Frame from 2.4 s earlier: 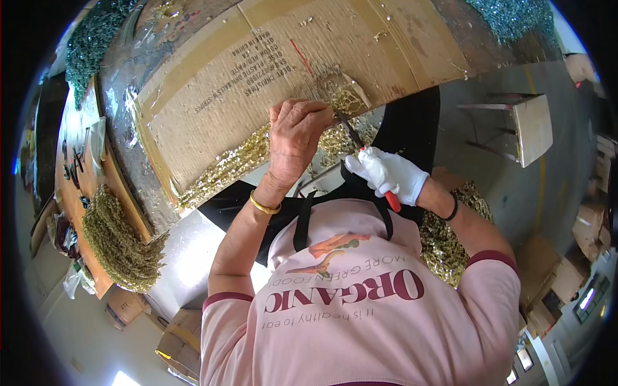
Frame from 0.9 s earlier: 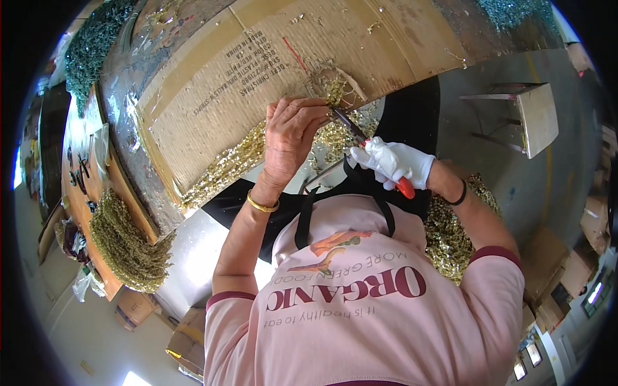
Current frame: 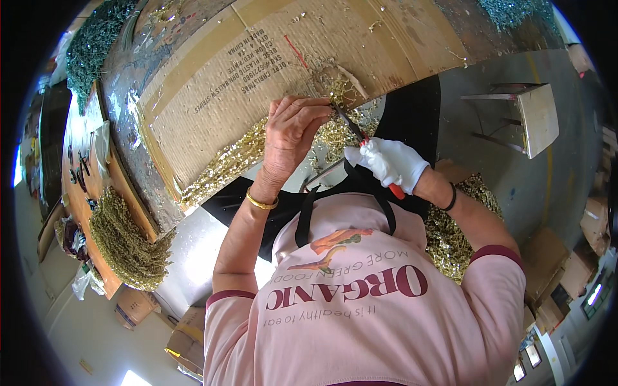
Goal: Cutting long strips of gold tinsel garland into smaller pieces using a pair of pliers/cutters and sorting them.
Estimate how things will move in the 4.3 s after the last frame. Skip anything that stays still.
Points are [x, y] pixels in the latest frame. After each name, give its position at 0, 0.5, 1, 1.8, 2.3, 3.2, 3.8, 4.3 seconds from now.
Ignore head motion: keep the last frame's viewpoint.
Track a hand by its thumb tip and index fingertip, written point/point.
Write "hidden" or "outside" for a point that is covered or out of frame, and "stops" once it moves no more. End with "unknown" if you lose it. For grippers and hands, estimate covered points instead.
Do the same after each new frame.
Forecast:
red-handled scissors: [367, 149] [368, 150] [366, 150] [367, 150] [367, 150] [325, 74] [377, 155] [373, 145]
right hand: [373, 145]/[363, 151] [363, 154]/[359, 158] [362, 156]/[356, 156] [367, 166]/[343, 156] [365, 164]/[346, 160] [332, 92]/[341, 73] [375, 160]/[368, 171] [368, 169]/[357, 159]

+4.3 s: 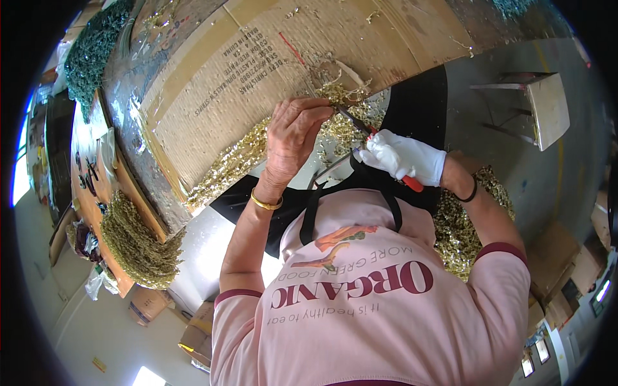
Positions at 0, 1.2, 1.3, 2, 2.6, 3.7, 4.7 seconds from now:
gold tinsel bundle: [249, 152] [250, 151] [250, 151] [250, 151] [250, 151] [252, 150] [232, 162]
left hand: [324, 119]/[328, 110] [322, 119]/[328, 110] [323, 119]/[328, 110] [322, 120]/[328, 112] [321, 123]/[330, 114] [319, 120]/[329, 114] [294, 106]/[293, 90]
right hand: [373, 165]/[361, 155] [377, 150]/[367, 154] [378, 148]/[367, 152] [368, 157]/[375, 151] [383, 153]/[373, 156] [369, 143]/[372, 167] [366, 154]/[361, 175]

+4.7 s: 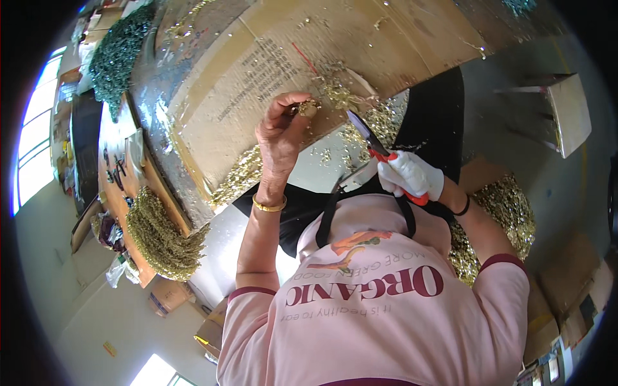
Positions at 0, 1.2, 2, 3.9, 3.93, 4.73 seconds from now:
red-handled scissors: [385, 156] [357, 139] [355, 141] [378, 41] stops
gold tinsel bundle: [251, 165] [245, 170] [244, 172] [231, 189] [230, 189] [239, 160]
left hand: [310, 112]/[308, 97] [310, 116]/[304, 99] [309, 117]/[302, 99] [258, 105]/[276, 83] [262, 104]/[276, 82] [206, 147]/[230, 107]
right hand: [380, 159]/[377, 180] [350, 161]/[357, 142] [344, 166]/[355, 141] [337, 99]/[335, 54] [328, 111]/[324, 63] [248, 176]/[240, 128]

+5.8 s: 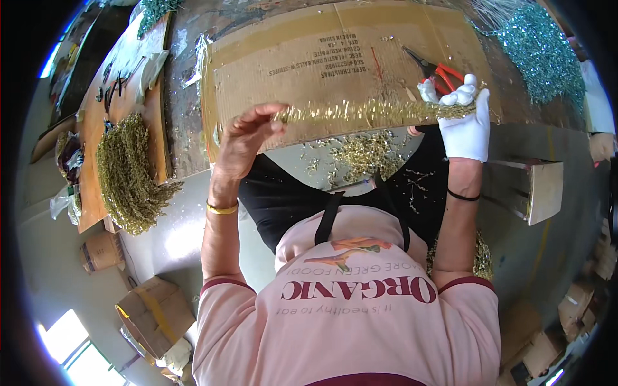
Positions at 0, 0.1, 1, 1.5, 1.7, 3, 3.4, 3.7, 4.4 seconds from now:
gold tinsel bundle: [372, 113] [376, 105] [188, 75] [238, 86] [265, 95] [297, 131] [300, 132] [299, 132] [289, 131]
left hand: [280, 129]/[283, 108] [280, 120]/[281, 100] [71, 112]/[68, 96] [179, 90]/[177, 50] [150, 105]/[150, 89] [209, 153]/[209, 149] [197, 160]/[196, 155] [195, 159]/[195, 154] [364, 122]/[368, 96]
right hand: [490, 94]/[472, 78] [492, 96]/[473, 78] [450, 80]/[441, 65] [234, 134]/[258, 33] [302, 136]/[302, 113] [394, 126]/[381, 98] [425, 116]/[427, 88] [407, 133]/[417, 110] [342, 138]/[323, 135]

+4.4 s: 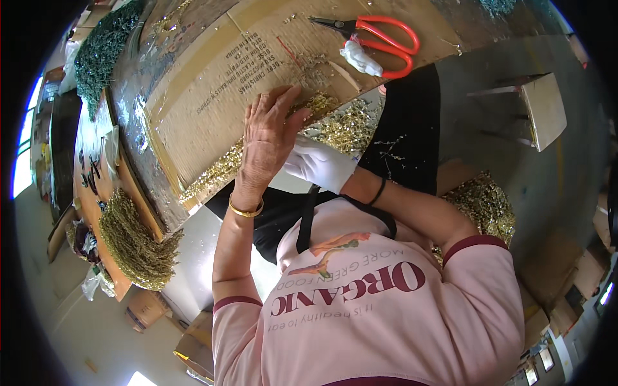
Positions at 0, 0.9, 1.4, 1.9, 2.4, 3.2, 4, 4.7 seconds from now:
red-handled scissors: [370, 40] [362, 37] [404, 39] [336, 97] [334, 103] [359, 96] [331, 98] [377, 58]
gold tinsel bundle: [238, 157] [241, 154] [218, 174] [218, 173] [222, 172] [215, 181] [218, 180] [252, 153]
left hand: [304, 117]/[296, 89] [308, 113]/[303, 99] [264, 101]/[265, 93] [263, 93]/[277, 96] [274, 97]/[287, 101] [252, 93]/[268, 94] [261, 116]/[272, 108] [258, 75]/[271, 74]
right hand: [296, 139]/[277, 142] [386, 51]/[387, 28] [397, 60]/[391, 38] [343, 124]/[349, 83] [338, 134]/[345, 91] [346, 113]/[347, 105] [332, 120]/[309, 94] [373, 44]/[357, 40]

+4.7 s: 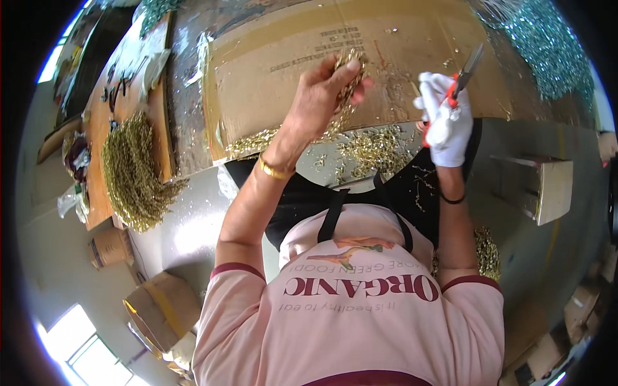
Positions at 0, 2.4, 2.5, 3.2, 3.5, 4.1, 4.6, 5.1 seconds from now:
red-handled scissors: [452, 98] [428, 42] [432, 45] [467, 81] stops
gold tinsel bundle: hidden hidden hidden hidden hidden hidden [449, 297] [504, 323]
left hand: [354, 66]/[361, 70] [155, 111]/[155, 102] [166, 93]/[166, 83] [431, 167]/[447, 168] [437, 190]/[449, 188] [450, 216]/[461, 218] [448, 220]/[459, 223] [443, 221]/[455, 221]
right hand: [452, 87]/[436, 76] [440, 58]/[448, 46] [434, 53]/[442, 42] [469, 311]/[467, 325] [472, 293]/[473, 300] [418, 286]/[439, 281] [440, 307]/[451, 301] [516, 331]/[523, 333]

